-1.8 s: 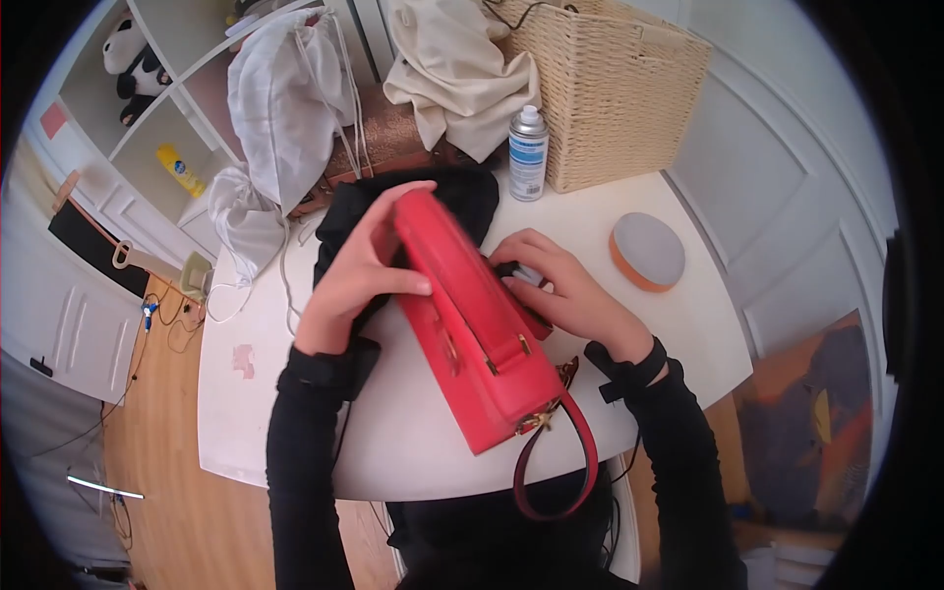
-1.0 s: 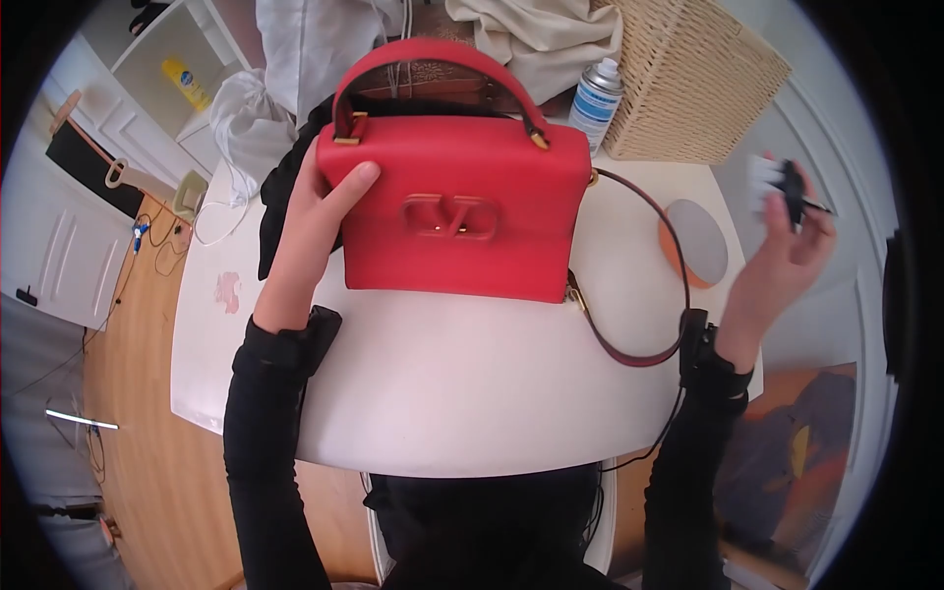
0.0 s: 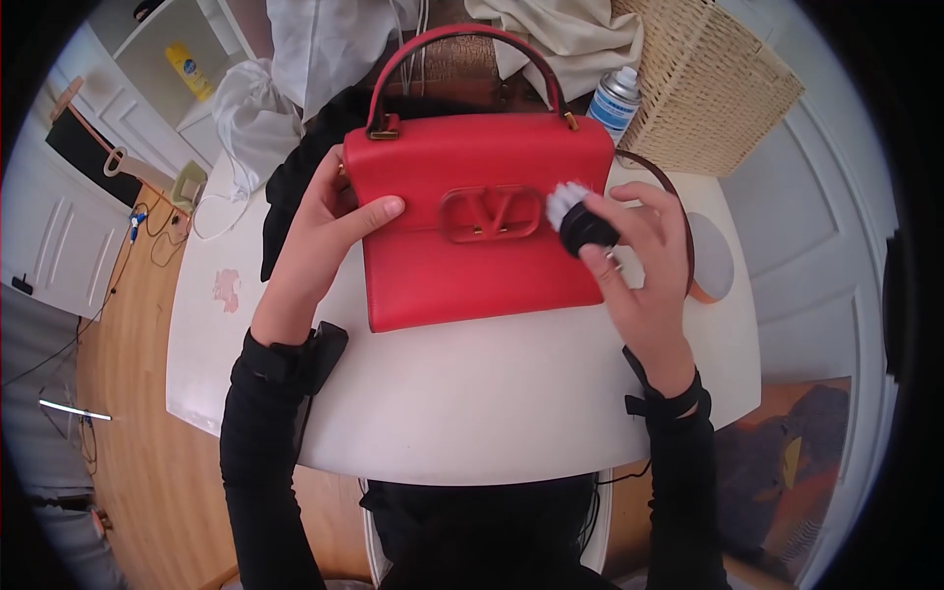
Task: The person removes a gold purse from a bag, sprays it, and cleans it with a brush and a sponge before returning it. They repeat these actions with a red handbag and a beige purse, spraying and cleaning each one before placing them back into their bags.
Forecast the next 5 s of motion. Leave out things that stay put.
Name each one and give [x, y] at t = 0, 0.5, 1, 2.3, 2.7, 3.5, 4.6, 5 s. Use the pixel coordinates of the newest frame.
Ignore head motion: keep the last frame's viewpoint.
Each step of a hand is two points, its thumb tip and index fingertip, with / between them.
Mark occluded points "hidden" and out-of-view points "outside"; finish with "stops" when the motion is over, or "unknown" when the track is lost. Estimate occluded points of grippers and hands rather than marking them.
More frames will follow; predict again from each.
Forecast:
red leather handbag: [481, 218] [493, 224] [493, 224] [491, 225] [489, 225] [492, 227] [472, 232] [498, 232]
round black brush with white bristles: [583, 224] [641, 197] [589, 242] [595, 230] [573, 257] [632, 195] [523, 205] [377, 199]
left hand: [402, 199]/[384, 146] [419, 219]/[394, 151] [421, 220]/[393, 145] [419, 225]/[393, 148] [419, 226]/[392, 149] [418, 226]/[396, 145] [417, 231]/[400, 152] [414, 234]/[395, 156]
right hand: [585, 246]/[593, 199] [637, 216]/[652, 177] [596, 266]/[597, 213] [581, 261]/[597, 204] [572, 275]/[586, 217] [621, 214]/[631, 180] [526, 210]/[537, 198] [355, 218]/[432, 193]

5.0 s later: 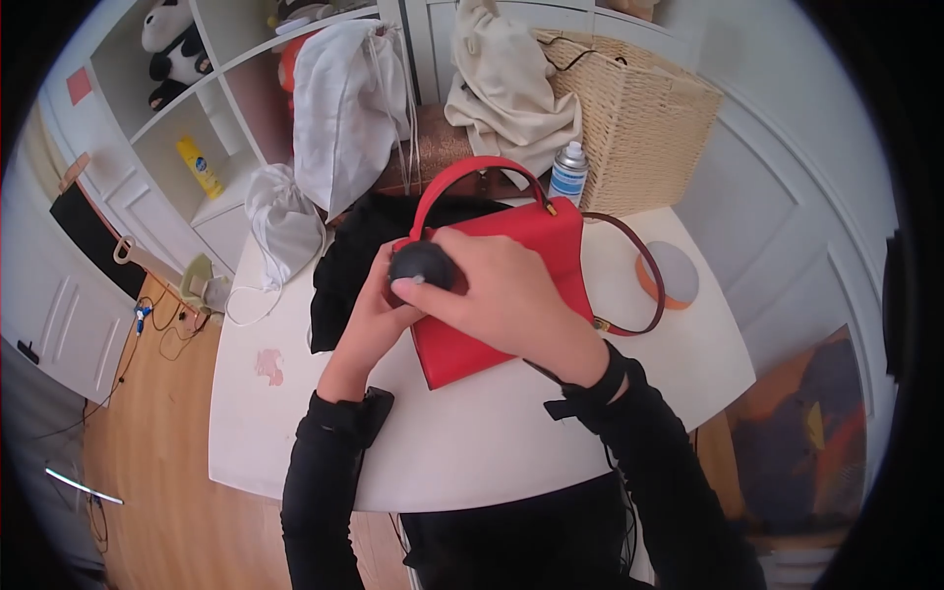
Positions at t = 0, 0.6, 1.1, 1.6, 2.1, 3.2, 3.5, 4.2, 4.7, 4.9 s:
red leather handbag: [499, 289] [487, 290] [495, 288] [492, 289] [503, 283] [494, 293] [499, 291] [529, 305] [595, 299] [551, 295]
round black brush with white bristles: [422, 271] [509, 213] [602, 170] [582, 195] [400, 254] [532, 331] [642, 249] [667, 273] [625, 340] [599, 371]
left hand: [440, 299]/[417, 245] [442, 298]/[417, 242] [443, 300]/[415, 244] [444, 302]/[420, 243] [429, 299]/[415, 245] [429, 291]/[423, 251] [439, 322]/[425, 254] [495, 247]/[485, 187] [612, 407]/[536, 279] [546, 373]/[494, 269]
right hand: [413, 283]/[454, 265] [464, 227]/[501, 231] [573, 151]/[586, 191] [558, 180]/[582, 207] [370, 284]/[424, 267] [535, 347]/[562, 329] [639, 238]/[644, 260] [608, 280]/[578, 276] [614, 352]/[566, 348] [589, 377]/[551, 382]

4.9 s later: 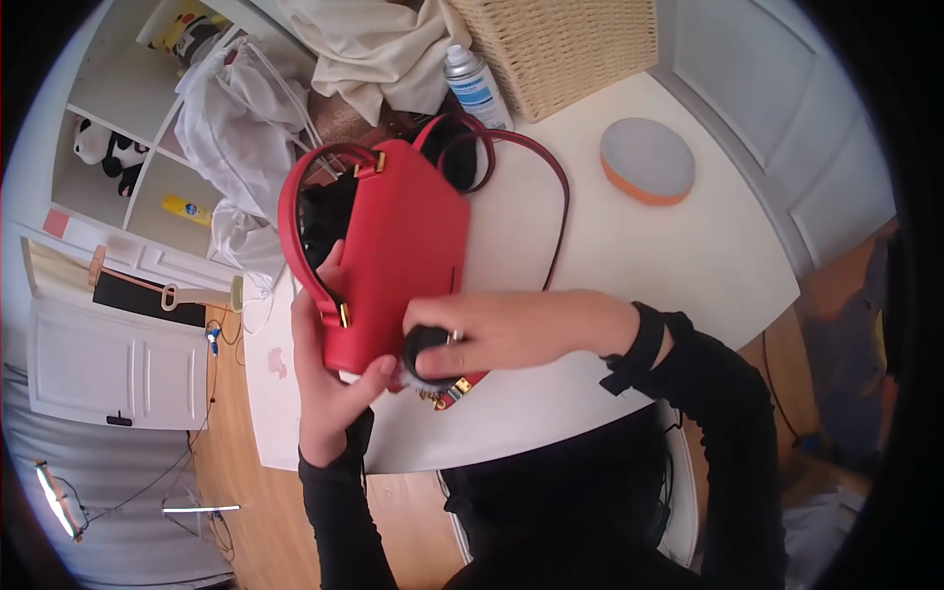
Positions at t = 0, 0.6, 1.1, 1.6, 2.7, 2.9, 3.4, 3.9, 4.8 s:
red leather handbag: [395, 263] [372, 296] [373, 282] [358, 277] [345, 284] [342, 283] [333, 298] [327, 307] [322, 316]
round black brush with white bristles: [429, 357] [372, 264] [422, 154] [393, 256] [496, 185] [543, 107] [544, 125] [544, 141] [544, 141]
left hand: [395, 357]/[325, 261] [356, 389]/[311, 272] [340, 379]/[303, 273] [329, 375]/[299, 272] [338, 386]/[305, 286] stops
right hand: [413, 367]/[431, 356] [341, 289]/[363, 248] [407, 144]/[421, 155] [366, 296]/[379, 253] [482, 207]/[482, 174] [514, 124]/[526, 107] [477, 183]/[452, 124] [470, 382]/[455, 319] [528, 283]/[550, 261]

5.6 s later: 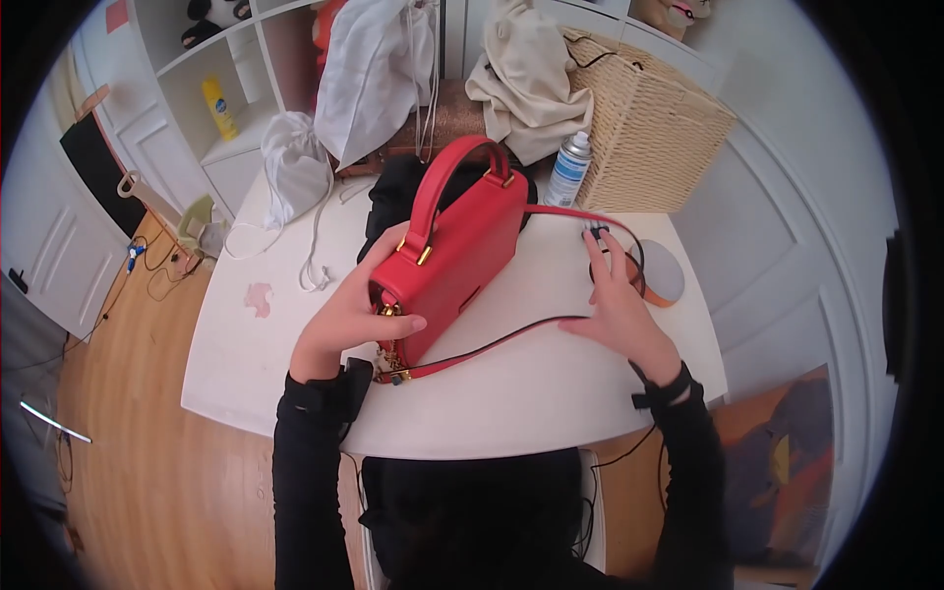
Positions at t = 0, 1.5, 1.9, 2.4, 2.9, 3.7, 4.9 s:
red leather handbag: [453, 268] [442, 227] [459, 283] [462, 288] [507, 194] [532, 167] [617, 249]
black Celine drawstring dust bag: [409, 195] [409, 195] [409, 195] [409, 195] [409, 195] [409, 195] [441, 209]
left hand: [422, 330]/[431, 226] [431, 303]/[420, 228] [394, 327]/[420, 268] [389, 257]/[380, 226] [400, 165]/[402, 147] [509, 195]/[458, 172] [405, 197]/[413, 163]
right hand: [566, 322]/[580, 246] [541, 127]/[541, 108] [477, 158]/[468, 155] [513, 272]/[501, 265] [561, 252]/[558, 236] [589, 228]/[576, 192] [681, 258]/[670, 232]

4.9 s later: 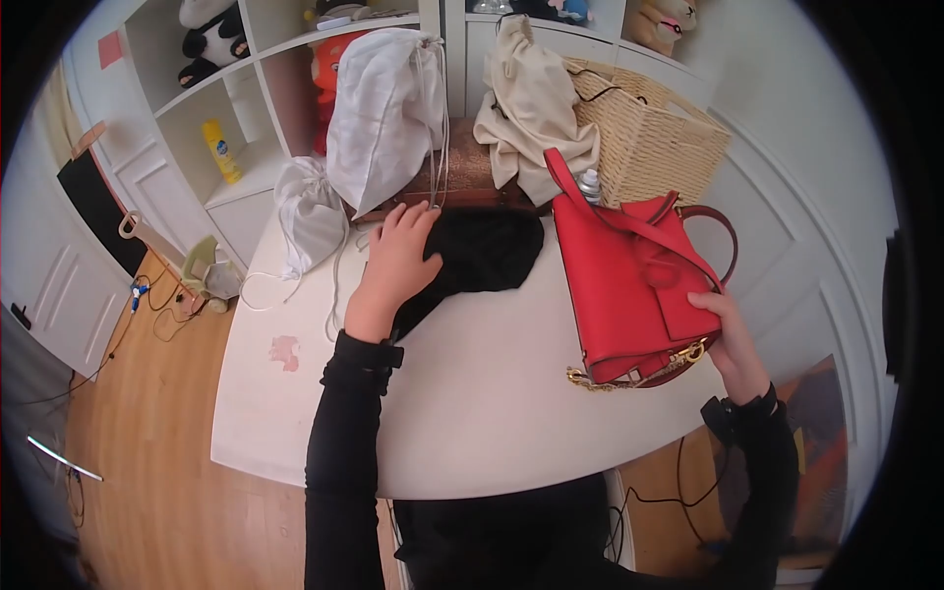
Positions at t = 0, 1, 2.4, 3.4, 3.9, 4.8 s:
red leather handbag: [634, 288] [560, 331] [554, 360] [569, 348] [564, 353] [502, 283]
black Celine drawstring dust bag: [465, 258] [441, 353] [483, 342] [478, 345] [472, 352] [436, 315]
left hand: [430, 249]/[436, 214] [455, 344]/[473, 325] [505, 352]/[530, 281] [505, 339]/[526, 267] [500, 326]/[507, 288] [369, 193]/[372, 191]
right hand: [694, 293]/[681, 266] [611, 341]/[599, 291] [641, 357]/[636, 343] [583, 309]/[573, 283] [583, 332]/[565, 305] [594, 289]/[580, 290]

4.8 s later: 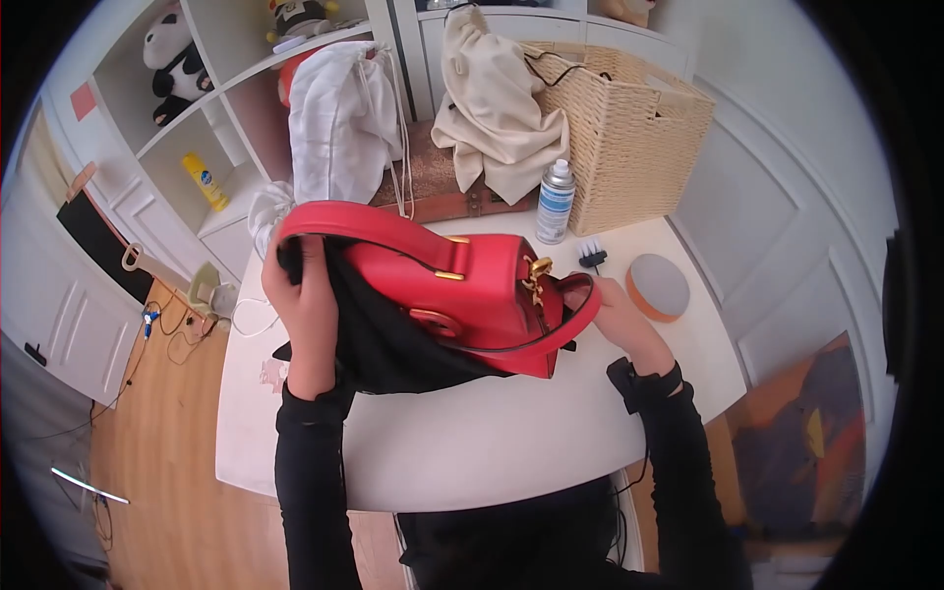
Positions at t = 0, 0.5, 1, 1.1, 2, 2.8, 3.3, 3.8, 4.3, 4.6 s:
red leather handbag: [457, 298] [429, 304] [470, 304] [468, 303] [463, 272] [438, 261] [446, 302] hidden hidden hidden
black Celine drawstring dust bag: [391, 336] [369, 353] [402, 360] [404, 356] [421, 352] [458, 316] [458, 331] [445, 321] [448, 297] [422, 260]
left hand: [302, 229]/[309, 224] [277, 219]/[277, 217] [356, 228]/[343, 234] [340, 221]/[333, 227] [353, 226]/[338, 230] [349, 289]/[342, 247] [287, 249]/[301, 226] [211, 305]/[218, 293] [385, 301]/[356, 265] [317, 204]/[321, 221]
right hand: [565, 292]/[550, 294] [541, 323]/[530, 305] [580, 296]/[580, 283] [575, 305]/[575, 291] [557, 281]/[558, 280] [657, 198]/[639, 204] [666, 201]/[638, 202] [671, 268]/[664, 263] [557, 316]/[545, 269] [586, 314]/[569, 279]

